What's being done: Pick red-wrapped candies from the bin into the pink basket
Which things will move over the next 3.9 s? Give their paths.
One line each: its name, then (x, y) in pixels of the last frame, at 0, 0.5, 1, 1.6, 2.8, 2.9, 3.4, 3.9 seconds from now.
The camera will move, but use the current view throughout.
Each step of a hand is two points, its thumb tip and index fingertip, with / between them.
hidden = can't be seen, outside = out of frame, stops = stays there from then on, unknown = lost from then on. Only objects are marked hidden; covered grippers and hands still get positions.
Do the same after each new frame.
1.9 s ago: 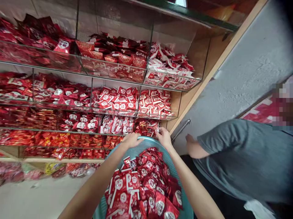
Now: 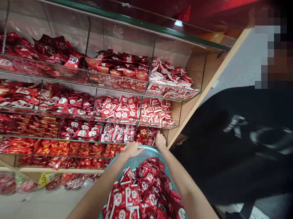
teal plastic basket of red candies: (143, 195) (145, 196) (142, 201) (147, 197) (145, 196) (145, 197) (144, 201) (144, 200)

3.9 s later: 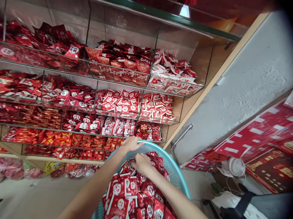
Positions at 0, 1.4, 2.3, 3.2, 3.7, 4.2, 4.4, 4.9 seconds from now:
right hand: (132, 162)/(136, 161) (158, 134)/(159, 134) (144, 155)/(140, 158) (155, 138)/(159, 133) (153, 139)/(158, 133) (155, 137)/(159, 133) (155, 137)/(158, 134) (155, 141)/(157, 139)

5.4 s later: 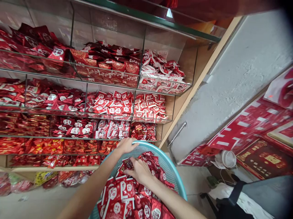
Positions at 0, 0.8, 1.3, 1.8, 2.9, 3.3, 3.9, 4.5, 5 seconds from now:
right hand: (124, 171)/(130, 163) (148, 138)/(150, 137) (148, 138)/(151, 136) (151, 144)/(152, 138) (149, 136)/(149, 134) (144, 134)/(146, 134) (152, 135)/(153, 132) (132, 164)/(132, 161) (150, 136)/(150, 138)

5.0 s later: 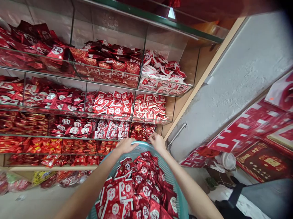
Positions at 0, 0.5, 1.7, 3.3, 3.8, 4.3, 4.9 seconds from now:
right hand: (150, 137)/(150, 139) (151, 138)/(153, 131) (144, 157)/(147, 145) (146, 134)/(150, 131) (148, 135)/(150, 134) (152, 136)/(156, 137) (132, 159)/(133, 156)

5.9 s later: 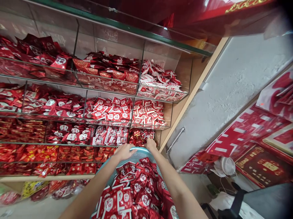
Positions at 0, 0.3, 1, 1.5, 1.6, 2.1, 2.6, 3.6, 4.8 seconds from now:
teal plastic basket of red candies: (135, 196) (135, 196) (135, 199) (135, 202) (135, 201) (136, 198) (136, 197) (135, 197) (133, 202)
right hand: (145, 142)/(147, 141) (147, 141)/(148, 141) (151, 150)/(149, 150) (133, 171)/(130, 172) (132, 172)/(130, 173) (152, 139)/(150, 136) (148, 142)/(148, 137) (147, 142)/(150, 136) (129, 166)/(132, 160)

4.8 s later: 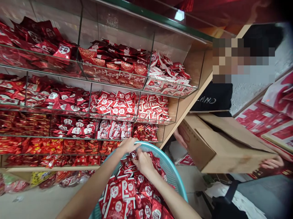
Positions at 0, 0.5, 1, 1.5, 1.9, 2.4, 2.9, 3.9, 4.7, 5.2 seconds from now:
right hand: (135, 159)/(137, 154) (136, 156)/(138, 152) (136, 156)/(139, 152) (126, 161)/(127, 157) (134, 152)/(136, 154) (150, 132)/(154, 131) (150, 134)/(153, 132) (153, 134)/(155, 133) (134, 160)/(135, 152) (138, 157)/(142, 153)

